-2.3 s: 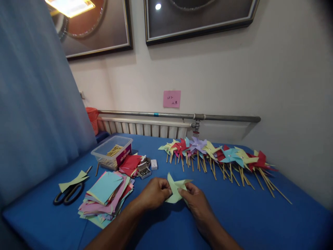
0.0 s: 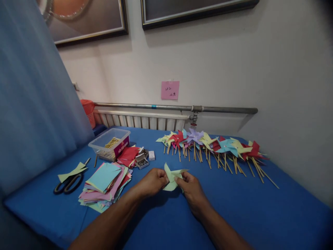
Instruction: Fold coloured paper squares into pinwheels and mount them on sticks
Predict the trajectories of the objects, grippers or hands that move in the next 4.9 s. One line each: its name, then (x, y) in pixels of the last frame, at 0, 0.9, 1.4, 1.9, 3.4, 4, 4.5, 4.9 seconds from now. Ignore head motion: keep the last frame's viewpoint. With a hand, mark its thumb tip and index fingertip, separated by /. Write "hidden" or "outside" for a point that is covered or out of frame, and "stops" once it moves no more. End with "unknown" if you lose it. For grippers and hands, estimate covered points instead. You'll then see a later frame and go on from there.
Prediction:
light green paper pinwheel: (173, 177) (169, 169) (172, 174) (175, 176) (170, 160) (172, 160) (171, 159) (176, 156)
left hand: (173, 180)/(166, 184) (166, 173)/(159, 175) (170, 178)/(165, 181) (170, 180)/(167, 181) (173, 174)/(168, 177) (156, 162)/(160, 162) (151, 154)/(152, 156) (162, 167)/(160, 172)
right hand: (172, 175)/(171, 174) (182, 169)/(182, 171) (175, 171)/(174, 171) (174, 172)/(175, 174) (165, 186)/(167, 190) (167, 185)/(170, 189) (167, 186)/(171, 190) (168, 182)/(172, 187)

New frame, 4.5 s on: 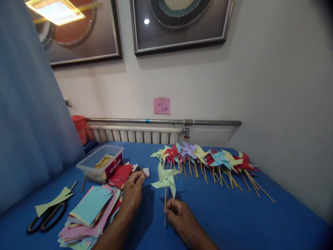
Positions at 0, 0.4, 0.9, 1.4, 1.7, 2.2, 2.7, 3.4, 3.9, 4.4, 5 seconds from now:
light green paper pinwheel: (166, 178) (170, 174) (160, 173) (162, 172) (160, 171) (171, 164) (248, 156) (243, 160) stops
thin wooden stick: (165, 204) (168, 199) (162, 198) (163, 195) (163, 193) (175, 184) (250, 174) (246, 178) stops
left hand: (144, 173)/(146, 175) (157, 187)/(155, 193) (164, 191)/(161, 196) (166, 193)/(162, 198) (167, 192)/(161, 198) (166, 198)/(162, 205) (165, 201)/(163, 209) (165, 201)/(164, 210) (160, 192)/(158, 201) (159, 193)/(158, 200) (129, 171)/(130, 175)
right hand: (163, 210)/(167, 215) (164, 204)/(169, 210) (162, 210)/(165, 214) (163, 209)/(166, 214) (165, 207)/(166, 211) (179, 195)/(177, 198) (251, 181)/(246, 183) (235, 185)/(232, 189) (151, 221)/(155, 234) (157, 227)/(152, 233) (157, 220)/(155, 226)

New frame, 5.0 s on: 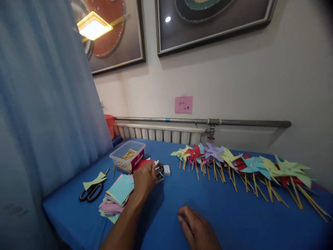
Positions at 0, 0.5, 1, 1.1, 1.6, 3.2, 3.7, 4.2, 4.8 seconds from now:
slit pink paper square: hidden hidden (147, 166) (153, 166) (184, 197) (207, 202) (193, 211) (183, 191) (139, 168)
slit red paper square: (145, 165) (149, 165) (148, 158) (157, 157) (184, 182) (178, 202) (172, 205) stops
left hand: (152, 165)/(153, 169) (146, 171)/(149, 170) (142, 159)/(143, 161) (148, 160)/(148, 164) (178, 178)/(172, 182) (177, 187)/(172, 189) (179, 182)/(177, 188) (174, 181)/(169, 180) (155, 171)/(157, 172)
right hand: (179, 216)/(177, 221) (178, 218)/(175, 221) (181, 212)/(177, 214) (185, 205)/(182, 204) (192, 194)/(190, 192) (210, 184)/(201, 186) (195, 192)/(196, 203) (192, 195)/(189, 195) (192, 193)/(193, 192)

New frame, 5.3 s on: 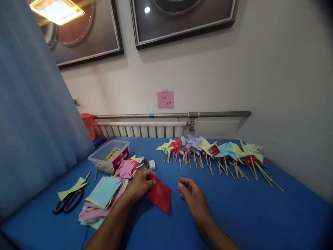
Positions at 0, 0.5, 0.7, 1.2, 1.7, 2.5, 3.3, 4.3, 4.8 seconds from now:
slit red paper square: (160, 194) (167, 188) (173, 186) (174, 185) (172, 182) (171, 189) (175, 186) (173, 191) (171, 193)
left hand: (158, 183)/(156, 180) (162, 178)/(158, 174) (166, 179)/(161, 176) (170, 181)/(164, 185) (169, 178)/(162, 181) (168, 177)/(166, 180) (172, 181)/(165, 183) (170, 181)/(164, 179) (165, 182)/(162, 181)

